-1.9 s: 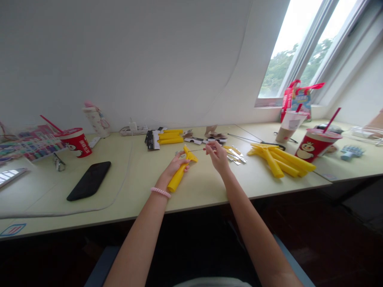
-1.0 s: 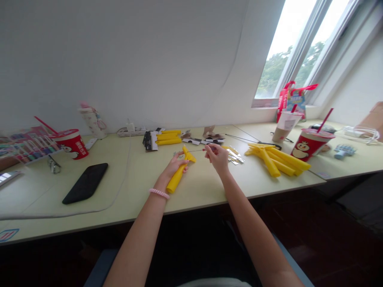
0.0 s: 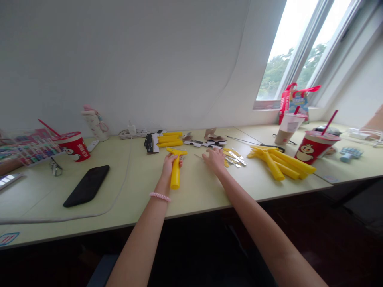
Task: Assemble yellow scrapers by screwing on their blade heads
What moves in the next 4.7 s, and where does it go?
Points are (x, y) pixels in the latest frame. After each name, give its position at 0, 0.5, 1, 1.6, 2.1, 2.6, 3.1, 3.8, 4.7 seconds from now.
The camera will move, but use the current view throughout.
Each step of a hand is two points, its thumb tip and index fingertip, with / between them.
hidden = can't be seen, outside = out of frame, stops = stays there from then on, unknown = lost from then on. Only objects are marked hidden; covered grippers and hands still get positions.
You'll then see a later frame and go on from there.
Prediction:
yellow scraper: (175, 169) (177, 169) (178, 169) (176, 168) (177, 165) (172, 155) (184, 159) (184, 157) (201, 172)
black and white cardboard sleeve: (214, 144) (213, 144) (211, 140) (216, 144) (203, 153) (185, 167) (198, 170) (195, 162) (190, 158)
left hand: (178, 156)/(177, 152) (179, 156)/(177, 152) (179, 157)/(177, 152) (176, 156)/(179, 151) (176, 155)/(174, 151) (177, 153)/(169, 150) (183, 156)/(176, 144) (186, 155)/(184, 148) (181, 152)/(184, 149)
right hand: (206, 155)/(207, 153) (211, 149)/(212, 151) (212, 142)/(210, 146) (227, 144)/(231, 143) (211, 155)/(213, 152) (196, 169)/(194, 164) (200, 163)/(197, 159) (205, 160)/(206, 160) (203, 159)/(199, 157)

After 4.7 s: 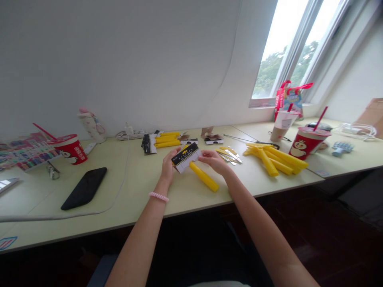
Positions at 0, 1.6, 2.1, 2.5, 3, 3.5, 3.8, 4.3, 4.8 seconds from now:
yellow scraper: (197, 171) hidden (163, 135) stops
black and white cardboard sleeve: (186, 157) hidden (151, 132) (153, 133) stops
yellow scraper: (266, 160) (266, 160) (266, 160) (266, 160) (259, 153) (218, 154) (186, 169) (184, 173) (186, 175)
metal scraper blade: hidden (236, 157) (236, 157) (236, 157) (236, 157) (236, 157) (236, 157) (232, 155) (233, 146)
right hand: (199, 158)/(196, 157) (206, 158)/(201, 159) (231, 155)/(228, 157) (234, 156)/(231, 156) (256, 154)/(259, 148) (218, 154)/(215, 144) (195, 160)/(190, 155) (232, 156)/(233, 156) (237, 149)/(236, 148)

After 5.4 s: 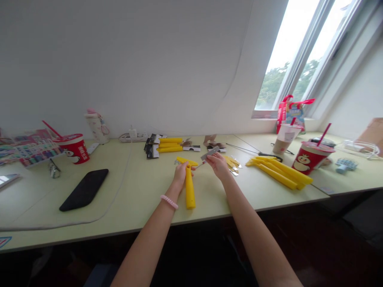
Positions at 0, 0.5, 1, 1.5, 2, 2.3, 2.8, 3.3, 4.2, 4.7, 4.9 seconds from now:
yellow scraper: (190, 183) (190, 183) (190, 183) (190, 183) (190, 184) (191, 184) (190, 185) (191, 188) (191, 190) (190, 193) (189, 194)
metal scraper blade: (210, 153) (214, 154) (213, 154) (214, 155) (214, 160) (212, 159) (210, 158) (205, 158) (199, 166) (195, 165) (192, 164)
left hand: (189, 162)/(190, 164) (189, 162)/(190, 164) (189, 162)/(191, 164) (190, 162)/(191, 165) (190, 163)/(191, 165) (190, 163)/(191, 165) (190, 163)/(191, 165) (200, 166)/(201, 169) (200, 167)/(202, 168) (195, 163)/(196, 169) (192, 164)/(192, 168)
right hand: (208, 156)/(211, 153) (208, 156)/(215, 154) (209, 156)/(211, 154) (212, 153)/(214, 153) (218, 152)/(214, 152) (217, 152)/(217, 153) (216, 154)/(216, 154) (204, 157)/(199, 157) (198, 161)/(197, 165) (196, 162)/(197, 167) (195, 163)/(197, 169)

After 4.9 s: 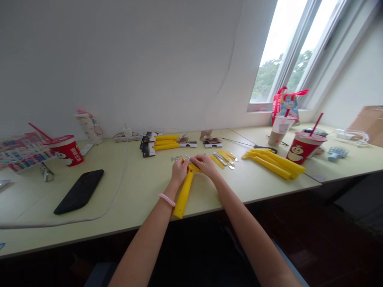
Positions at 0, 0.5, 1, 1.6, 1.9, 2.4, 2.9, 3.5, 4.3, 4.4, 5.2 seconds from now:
metal scraper blade: (188, 159) (185, 157) (185, 158) (186, 158) (186, 158) (196, 165) (193, 163) (190, 161) hidden hidden (197, 159)
yellow plastic clamp strip: hidden (223, 155) (223, 155) (223, 153) (222, 153) (208, 155) (200, 157) (196, 161) (193, 166) (193, 166) (194, 164)
left hand: (189, 159)/(188, 164) (180, 157)/(180, 161) (186, 157)/(187, 161) (185, 157)/(186, 162) (186, 158)/(187, 162) (196, 164)/(195, 167) (196, 164)/(195, 167) (196, 163)/(196, 166) (185, 160)/(187, 164) (184, 160)/(187, 164) (199, 164)/(202, 167)
right hand: (192, 158)/(193, 165) (194, 160)/(194, 164) (193, 158)/(193, 163) (225, 156)/(229, 158) (226, 153)/(227, 154) (210, 150)/(210, 150) (201, 161)/(199, 161) (199, 163)/(197, 167) (196, 168)/(193, 167) (196, 168)/(191, 165) (198, 163)/(194, 157)

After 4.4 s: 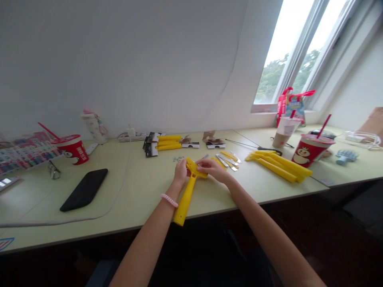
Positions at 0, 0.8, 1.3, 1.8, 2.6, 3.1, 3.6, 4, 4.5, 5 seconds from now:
yellow scraper: (188, 194) (191, 190) (189, 189) (187, 189) (189, 187) (188, 186) (188, 187) stops
metal scraper blade: hidden (200, 160) (202, 161) (209, 152) (215, 157) (194, 153) (192, 158) stops
yellow plastic clamp strip: (195, 167) (197, 164) (198, 165) (196, 166) (206, 171) stops
left hand: (187, 161)/(189, 164) (202, 165)/(204, 168) (201, 168)/(203, 172) (201, 168)/(199, 172) (197, 163)/(198, 169) (195, 162)/(196, 167) (195, 162)/(198, 164) (195, 161)/(196, 167) (185, 156)/(184, 162) (181, 155)/(181, 160)
right hand: (198, 169)/(194, 166) (200, 164)/(196, 158) (202, 163)/(197, 160) (208, 157)/(207, 152) (210, 161)/(212, 157) (196, 154)/(196, 154) (197, 160)/(193, 158) (197, 160)/(195, 164) stops

